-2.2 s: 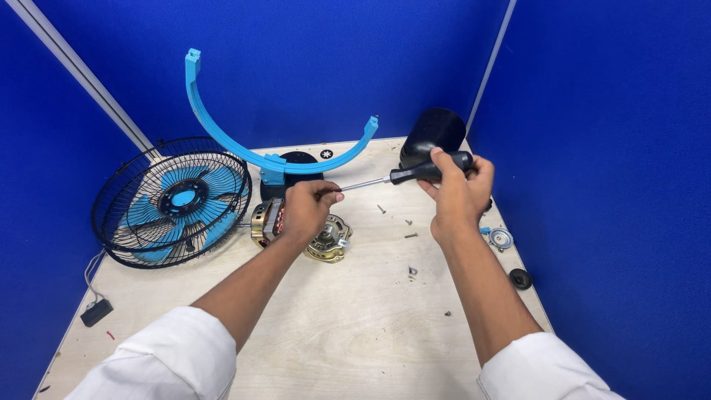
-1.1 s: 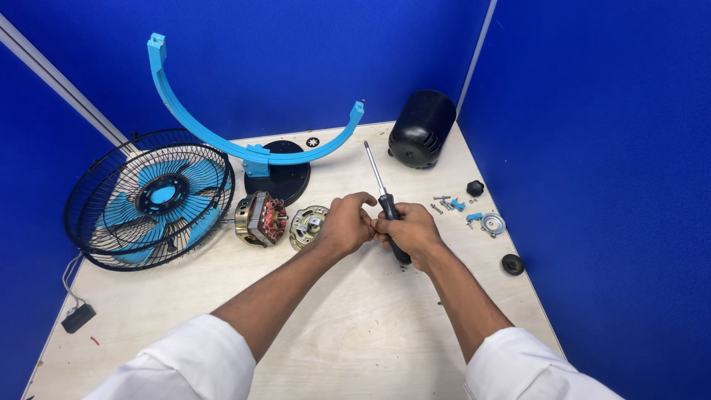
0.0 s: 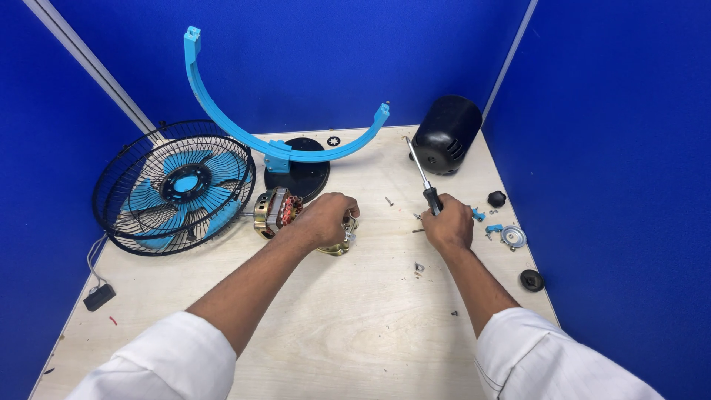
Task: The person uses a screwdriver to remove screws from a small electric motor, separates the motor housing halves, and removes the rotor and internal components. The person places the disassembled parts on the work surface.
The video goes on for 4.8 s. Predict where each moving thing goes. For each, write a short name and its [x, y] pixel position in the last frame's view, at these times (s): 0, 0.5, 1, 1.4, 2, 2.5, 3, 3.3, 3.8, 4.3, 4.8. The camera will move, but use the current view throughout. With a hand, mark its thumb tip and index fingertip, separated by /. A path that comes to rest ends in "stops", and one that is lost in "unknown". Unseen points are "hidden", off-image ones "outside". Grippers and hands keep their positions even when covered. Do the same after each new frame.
black-handled screwdriver: [430, 194] [380, 209] [417, 214] [406, 194] [413, 204] [439, 207] [427, 203] [401, 213] [428, 213] [429, 201] [417, 201]
brass rear motor housing: [338, 236] [341, 233] [338, 237] [335, 235] [341, 233] [349, 229] [356, 230] [369, 225] [393, 218] [401, 205] [392, 205]
stator with copper windings: [282, 211] [282, 211] [282, 211] [282, 211] [282, 211] [282, 211] [282, 211] [282, 211] [282, 211] [308, 210] [291, 210]
bent metal bracket: [349, 227] [349, 229] [348, 227] [352, 217] [387, 215] [424, 211] [435, 211] [442, 211] stops
left hand: [337, 237]/[352, 219] [336, 238]/[350, 223] [334, 240]/[345, 222] [341, 211]/[350, 203] [351, 239]/[347, 197] [348, 250]/[353, 209] [358, 257]/[352, 206] [373, 251]/[365, 197] [380, 235]/[380, 200] [316, 216]/[300, 182] [300, 231]/[257, 195]
right hand: [424, 215]/[431, 211] [399, 220]/[387, 202] [430, 230]/[427, 216] [395, 209]/[398, 208] [398, 219]/[402, 214] [434, 219]/[438, 215] [409, 212]/[416, 210] [375, 212]/[385, 218] [401, 216]/[409, 214] [412, 204]/[423, 203] [404, 207]/[412, 204]

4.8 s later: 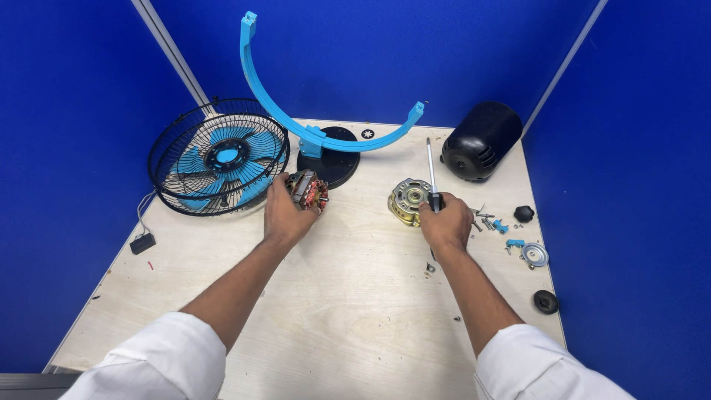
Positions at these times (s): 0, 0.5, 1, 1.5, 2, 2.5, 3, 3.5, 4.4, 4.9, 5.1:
black-handled screwdriver: [434, 200] [339, 222] [306, 227] [323, 253] stops
brass front motor housing: [293, 186] [289, 186] [288, 187] [283, 189] [284, 188] [308, 200] [293, 199] [291, 197] [269, 200] [251, 226] [255, 228]
stator with copper windings: [309, 191] [303, 190] [304, 192] [302, 194] [305, 194] [335, 206] [330, 208] [335, 206] [346, 212] stops
left hand: [317, 213]/[282, 174] [317, 214]/[290, 171] [320, 217]/[294, 175] [317, 219]/[292, 177] [324, 217]/[294, 177] [316, 229]/[315, 197] [316, 219]/[318, 182] [318, 229]/[313, 183] [293, 228]/[269, 192] [267, 241]/[258, 207] [268, 233]/[263, 210]
right hand: [422, 205]/[431, 203] [368, 237]/[380, 222] [361, 246]/[371, 231] [384, 218]/[412, 185] [391, 213]/[417, 190] [319, 236]/[351, 179] [323, 240]/[345, 191] [321, 236]/[353, 191] [334, 240]/[365, 193] stops

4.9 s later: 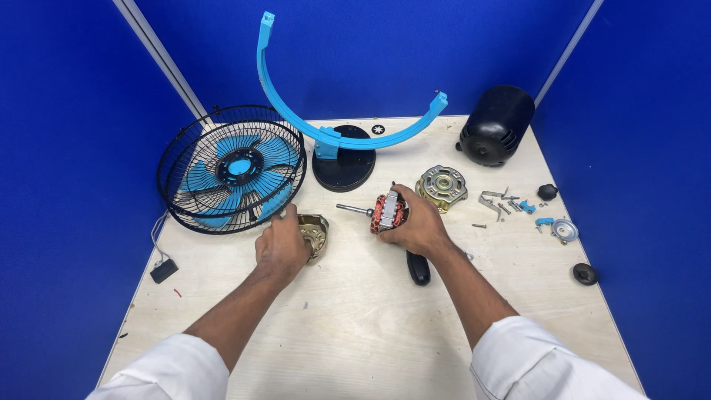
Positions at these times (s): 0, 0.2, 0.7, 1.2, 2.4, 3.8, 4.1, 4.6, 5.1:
brass front motor housing: [311, 237] [315, 238] [281, 235] [295, 234] stops
stator with copper windings: [388, 211] [387, 213] [386, 212] [390, 213] [382, 216] [370, 217] stops
silver rotor with shaft: [373, 212] [374, 213] [374, 213] [399, 215] [390, 217] [386, 221] [388, 220] [393, 225] [395, 224]
small black spacer: [369, 211] [368, 212] [367, 213] hidden [354, 217] [323, 216] [323, 208] [328, 221] [328, 222]
left hand: [304, 249]/[290, 215] [304, 241]/[294, 217] [316, 237]/[322, 204] [368, 228]/[371, 208] [357, 224]/[355, 215] [327, 227]/[329, 217] [329, 217]/[325, 207] [337, 231]/[334, 221] [336, 233]/[337, 225]
right hand: [379, 242]/[397, 189] [378, 243]/[395, 191] [378, 245]/[393, 190] [387, 245]/[397, 188] [396, 221]/[392, 213] [402, 223]/[397, 218] [404, 227]/[400, 221] [410, 234]/[409, 224] [411, 238]/[404, 209]

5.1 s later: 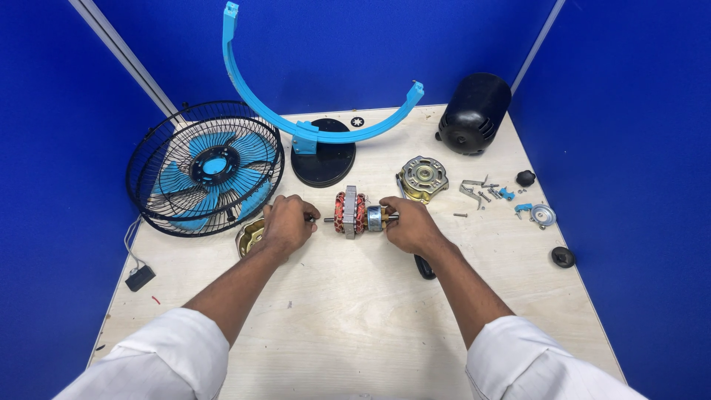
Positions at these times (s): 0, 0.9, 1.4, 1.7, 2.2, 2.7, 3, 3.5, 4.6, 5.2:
silver rotor with shaft: [375, 218] [417, 205] [382, 190] [361, 193] [342, 195] [342, 191] [349, 187] [373, 185] [326, 177] [313, 181]
brass star washer: hidden [406, 206] [371, 191] [351, 191] [330, 193] [313, 187] [318, 182] [302, 174] [310, 197] [304, 205]
brass star washer: [386, 218] [430, 205] [394, 190] [373, 192] [354, 193] [367, 189] [374, 188] [386, 184] [355, 178] [371, 228]
left hand: [316, 229]/[317, 220] [330, 214]/[338, 184] [368, 204]/[368, 182] [349, 205]/[349, 186] [331, 206]/[329, 201] [318, 196]/[313, 195] [325, 190]/[326, 183] [313, 181]/[315, 177] [327, 166]/[332, 177] [309, 158]/[318, 184]
right hand: [391, 231]/[384, 202] [410, 221]/[416, 193] [376, 198]/[382, 180] [358, 202]/[364, 186] [343, 200]/[346, 191] [344, 193]/[346, 187] [349, 188]/[351, 183] [374, 186]/[376, 182] [355, 175]/[354, 174] [371, 230]/[373, 223]

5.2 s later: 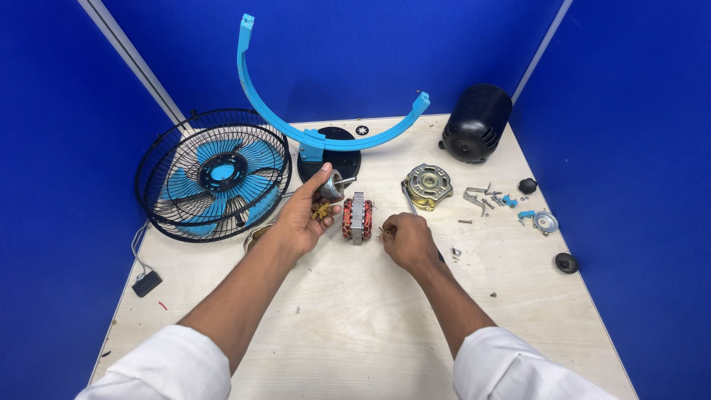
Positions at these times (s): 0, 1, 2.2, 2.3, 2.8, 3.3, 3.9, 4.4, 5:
silver rotor with shaft: [331, 187] [387, 184] [364, 191] [359, 190] [362, 177] [378, 189] [401, 180] [398, 161] [390, 174]
left hand: [328, 164]/[335, 189] [330, 204]/[316, 191] [374, 213]/[365, 183] [374, 209]/[364, 177] [355, 166]/[365, 172] [374, 163]/[392, 187] [398, 158]/[401, 180] [385, 155]/[388, 176] [382, 169]/[396, 159]
right hand: [385, 236]/[386, 228] [383, 190]/[390, 176] [379, 197]/[366, 179] [379, 194]/[368, 184] [410, 212]/[410, 207] [399, 211]/[392, 174] [413, 170]/[401, 187] [409, 176]/[399, 186] [393, 182]/[391, 207]

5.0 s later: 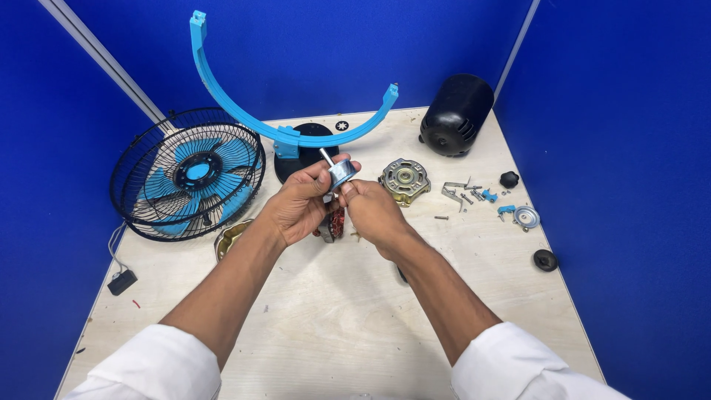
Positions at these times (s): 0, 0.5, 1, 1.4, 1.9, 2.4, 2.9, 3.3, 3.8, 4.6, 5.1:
stator with copper windings: [331, 224] [331, 224] [331, 224] [331, 224] [331, 224] [331, 224] [331, 224] [327, 210] [324, 210] [328, 212] [335, 212]
silver rotor with shaft: [341, 173] [344, 174] [349, 176] [325, 164] [316, 162] [340, 165] [366, 195] [390, 215] [377, 223] [342, 210] [349, 215]
left hand: [330, 168]/[348, 158] [340, 170]/[341, 159] [355, 170]/[360, 163] [320, 149]/[336, 164] [320, 152]/[331, 163] [350, 196]/[348, 149] [331, 199]/[308, 159] [333, 240]/[323, 190] [328, 240]/[319, 192] [325, 231]/[322, 191] [340, 241]/[326, 191]
right hand: [345, 182]/[342, 207] [350, 187]/[339, 206] [353, 196]/[340, 204] [328, 184]/[315, 192] [328, 185]/[324, 193] [350, 155]/[344, 157] [366, 177]/[364, 189] [388, 203]/[388, 207] [373, 209]/[373, 213] [336, 220]/[345, 199] [352, 223]/[352, 217]

